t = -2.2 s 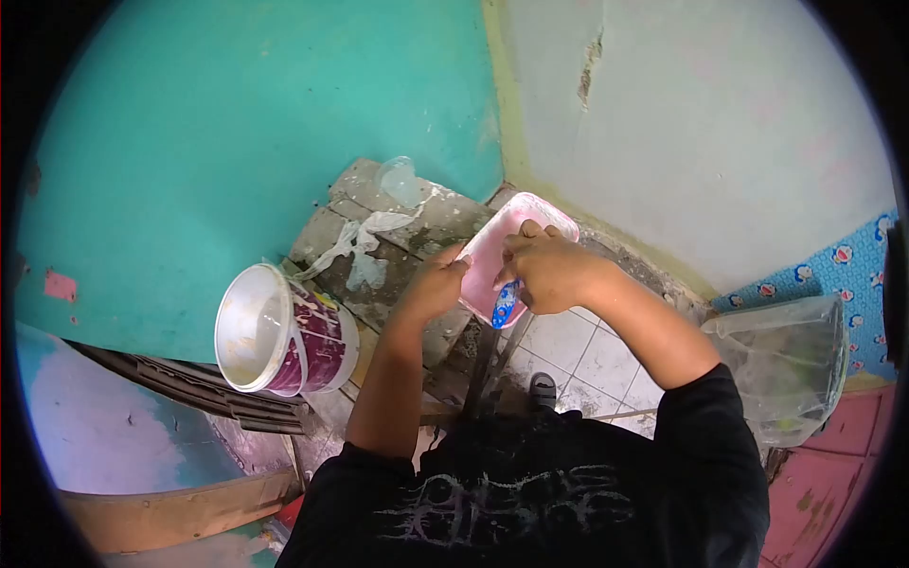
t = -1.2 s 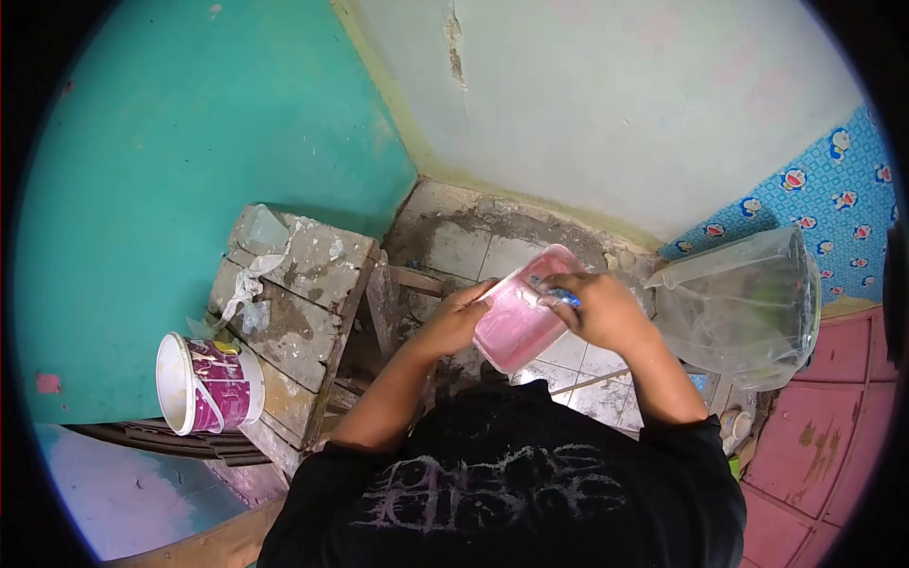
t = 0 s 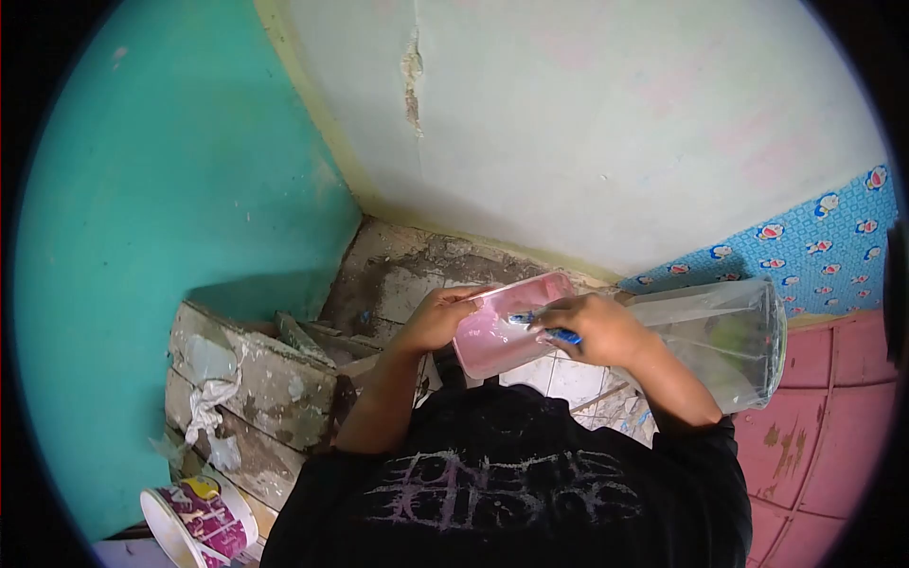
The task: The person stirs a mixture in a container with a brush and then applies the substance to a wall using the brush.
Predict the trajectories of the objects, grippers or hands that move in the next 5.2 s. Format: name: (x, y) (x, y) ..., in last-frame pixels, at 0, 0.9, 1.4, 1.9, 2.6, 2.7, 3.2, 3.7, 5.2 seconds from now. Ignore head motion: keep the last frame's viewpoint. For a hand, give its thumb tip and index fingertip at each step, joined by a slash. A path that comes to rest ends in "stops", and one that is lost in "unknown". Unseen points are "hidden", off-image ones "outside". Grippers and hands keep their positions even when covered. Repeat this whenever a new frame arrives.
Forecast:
pink plastic container: (507, 327) (616, 226) (626, 223) (635, 224) (626, 232) (621, 233) (586, 234) (558, 237) (551, 221)
blue-handled paintbrush: (544, 327) (655, 229) (667, 225) (681, 231) (676, 234) (670, 223) (635, 241) (604, 253) (627, 202)
left hand: (479, 302)/(495, 289) (595, 211)/(593, 201) (605, 214)/(603, 202) (615, 210)/(612, 198) (604, 221)/(602, 207) (600, 223)/(599, 210) (555, 230)/(557, 214) (521, 230)/(524, 215) (514, 215)/(517, 199)
right hand: (554, 339)/(539, 325) (663, 240)/(655, 227) (676, 236)/(665, 225) (690, 246)/(680, 230) (687, 247)/(676, 235) (680, 237)/(669, 222) (648, 252)/(634, 239) (613, 264)/(603, 253) (632, 213)/(621, 202)

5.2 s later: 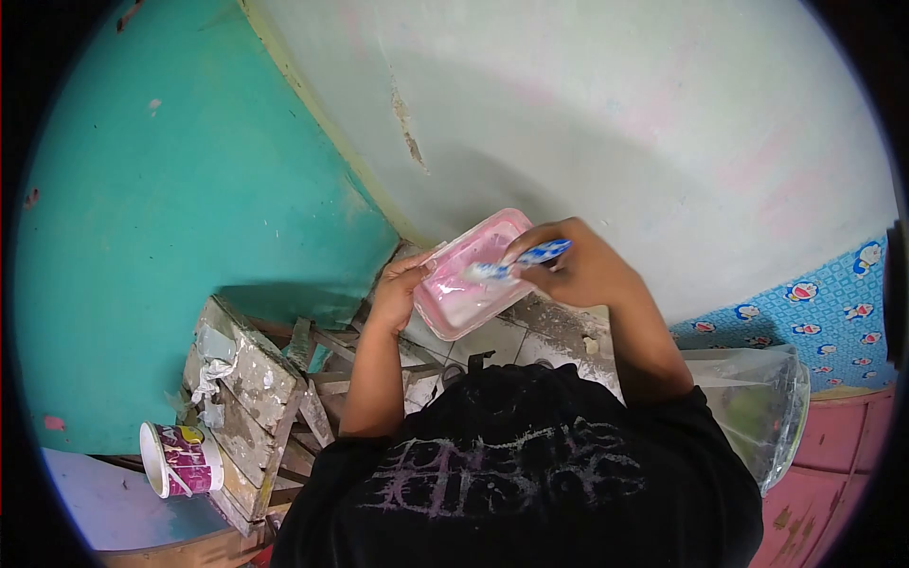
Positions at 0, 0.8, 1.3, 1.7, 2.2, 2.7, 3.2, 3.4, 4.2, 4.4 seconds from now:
pink plastic container: (474, 274) (495, 288) (498, 286) (499, 284) (505, 281) (501, 285) (500, 277) (490, 277) (501, 267) (501, 264)
blue-handled paintbrush: (521, 261) (538, 299) (525, 291) (515, 322) (513, 313) (493, 317) (489, 310) (488, 302) (496, 292) (520, 281)
left hand: (430, 268)/(441, 251) (455, 280)/(464, 263) (454, 281)/(463, 263) (454, 279)/(463, 261) (464, 276)/(472, 260) (460, 276)/(469, 263) (461, 268)/(471, 253) (455, 268)/(464, 253) (461, 259)/(472, 244) (463, 259)/(474, 243)
right hand: (525, 274)/(515, 261) (538, 308)/(532, 298) (529, 305)/(524, 289) (516, 338)/(505, 324) (519, 324)/(505, 314) (504, 324)/(489, 316) (497, 319)/(483, 309) (496, 316)/(480, 306) (508, 303)/(490, 294) (531, 292)/(516, 280)

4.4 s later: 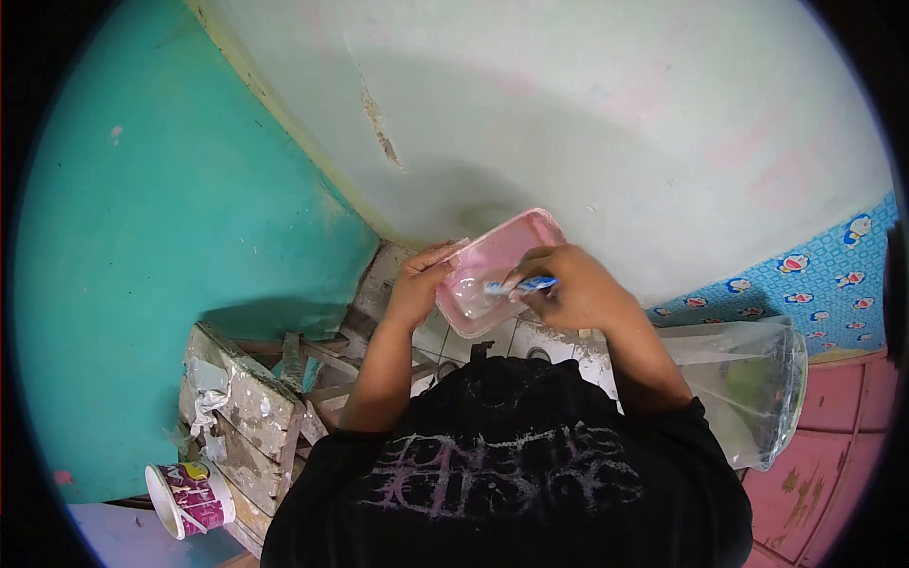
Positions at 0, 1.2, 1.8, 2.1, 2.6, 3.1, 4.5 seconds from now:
pink plastic container: (496, 267) (512, 280) (504, 282) (507, 281) (501, 282) (511, 276) (533, 271)
blue-handled paintbrush: (520, 285) (519, 311) (538, 286) (509, 315) (517, 296) (496, 320) (554, 293)
left hand: (455, 265)/(465, 247) (472, 274)/(480, 259) (468, 276)/(477, 259) (467, 274)/(477, 259) (466, 276)/(476, 260) (468, 273)/(477, 257) (496, 262)/(507, 248)
right hand: (532, 296)/(515, 286) (528, 324)/(514, 313) (544, 302)/(527, 291) (520, 327)/(506, 319) (526, 308)/(510, 296) (509, 326)/(496, 316) (562, 306)/(549, 289)

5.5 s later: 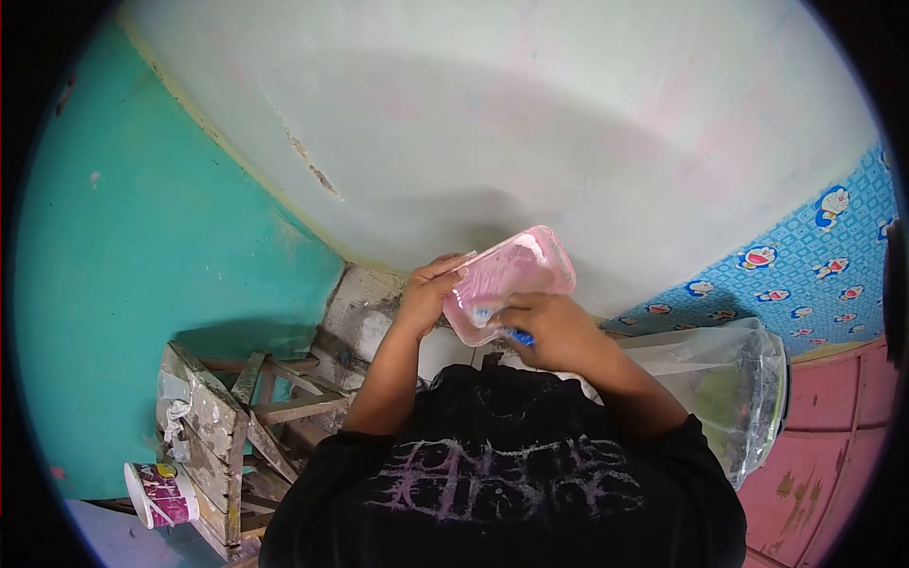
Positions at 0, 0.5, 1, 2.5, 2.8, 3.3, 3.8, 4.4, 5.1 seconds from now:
pink plastic container: (506, 281) (493, 286) (459, 304) (356, 296) (373, 295) (392, 288) (388, 292) stops
blue-handled paintbrush: (506, 328) (527, 288) (462, 313) (338, 326) (357, 330) (386, 320) (396, 304) (372, 324) (377, 317)
left hand: (463, 274)/(472, 258) (455, 278)/(463, 262) (425, 297)/(435, 282) (320, 296)/(331, 282) (334, 297)/(345, 281) (352, 291)/(362, 277) (351, 290)/(360, 276) (345, 292)/(354, 278) (343, 290)/(352, 276)
right hand: (514, 338)/(500, 323) (533, 300)/(521, 286) (461, 325)/(455, 315) (337, 332)/(335, 321) (348, 335)/(347, 325) (379, 326)/(377, 316) (394, 311)/(392, 298) (364, 329)/(364, 320) (375, 325)/(373, 311)

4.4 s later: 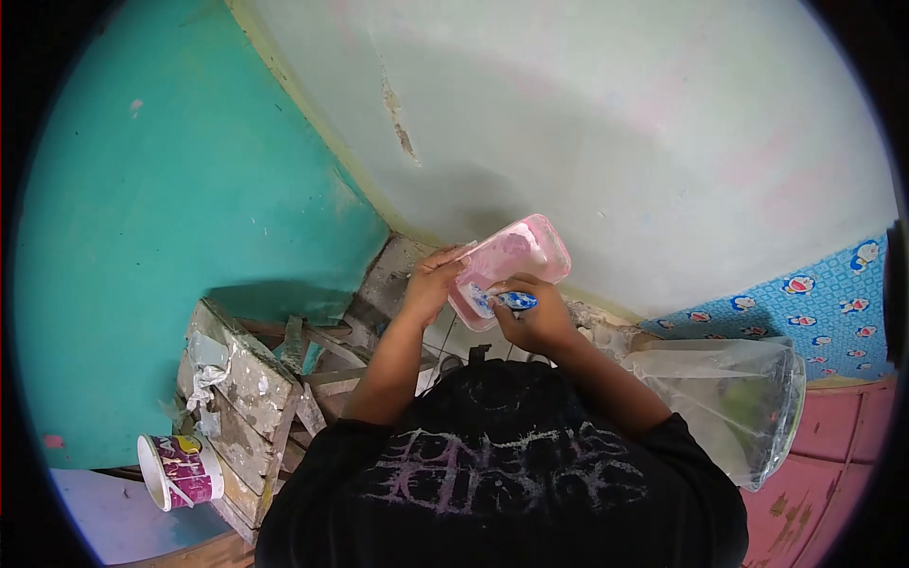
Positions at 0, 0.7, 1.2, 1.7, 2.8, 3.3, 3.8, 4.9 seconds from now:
pink plastic container: (507, 266) (504, 267) (502, 266) (503, 272) (630, 287) (639, 294) (621, 287) (481, 297)
blue-handled paintbrush: (506, 300) (515, 293) (510, 293) (513, 298) (640, 324) (677, 302) (632, 313) (520, 271)
left hand: (465, 262)/(474, 249) (461, 260)/(470, 246) (459, 261)/(468, 247) (465, 262)/(475, 248) (599, 274)/(607, 262) (621, 277)/(628, 266) (592, 277)/(599, 263) (444, 296)/(449, 279)
right hand: (497, 304)/(497, 294) (513, 301)/(510, 286) (501, 296)/(501, 287) (517, 305)/(507, 293) (646, 334)/(635, 326) (681, 315)/(674, 301) (638, 322)/(628, 314) (526, 282)/(514, 271)

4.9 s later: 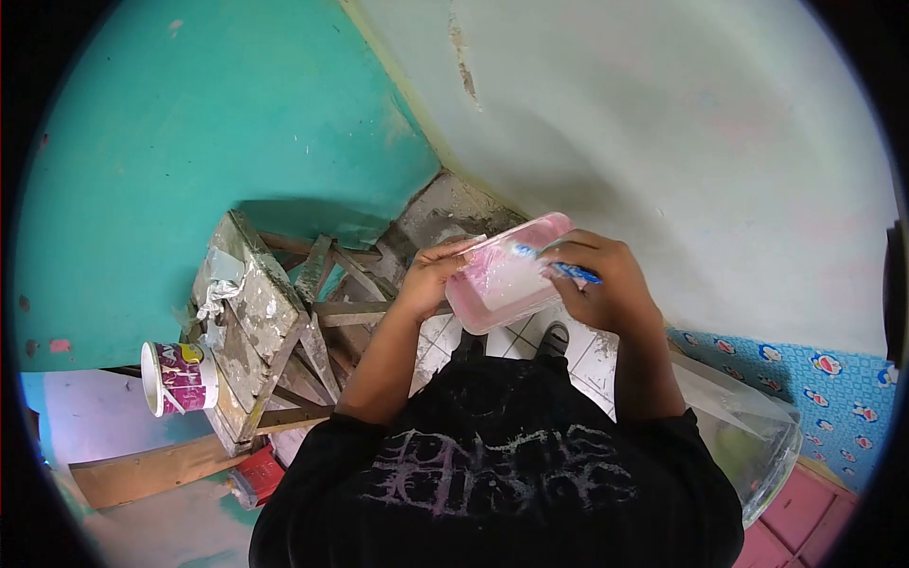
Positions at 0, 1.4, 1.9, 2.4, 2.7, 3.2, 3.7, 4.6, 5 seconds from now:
pink plastic container: (508, 273) (528, 241) (531, 243) (549, 266) (543, 258) (528, 252) (518, 256) (519, 258) (520, 263)
blue-handled paintbrush: (554, 264) (511, 272) (559, 260) (574, 275) (536, 284) (494, 290) (482, 295) (477, 295) (496, 290)
left hand: (469, 262)/(479, 244) (495, 209)/(514, 202) (496, 214)/(514, 203) (513, 240)/(531, 228) (504, 237)/(517, 222) (488, 234)/(500, 220) (482, 233)/(497, 222) (485, 231)/(501, 223) (487, 238)/(504, 230)
right hand: (557, 277)/(547, 262) (510, 289)/(499, 260) (554, 279)/(559, 256) (562, 292)/(571, 266) (532, 293)/(535, 274) (496, 300)/(492, 279) (479, 308)/(478, 285) (470, 302)/(473, 285) (488, 291)/(493, 281)

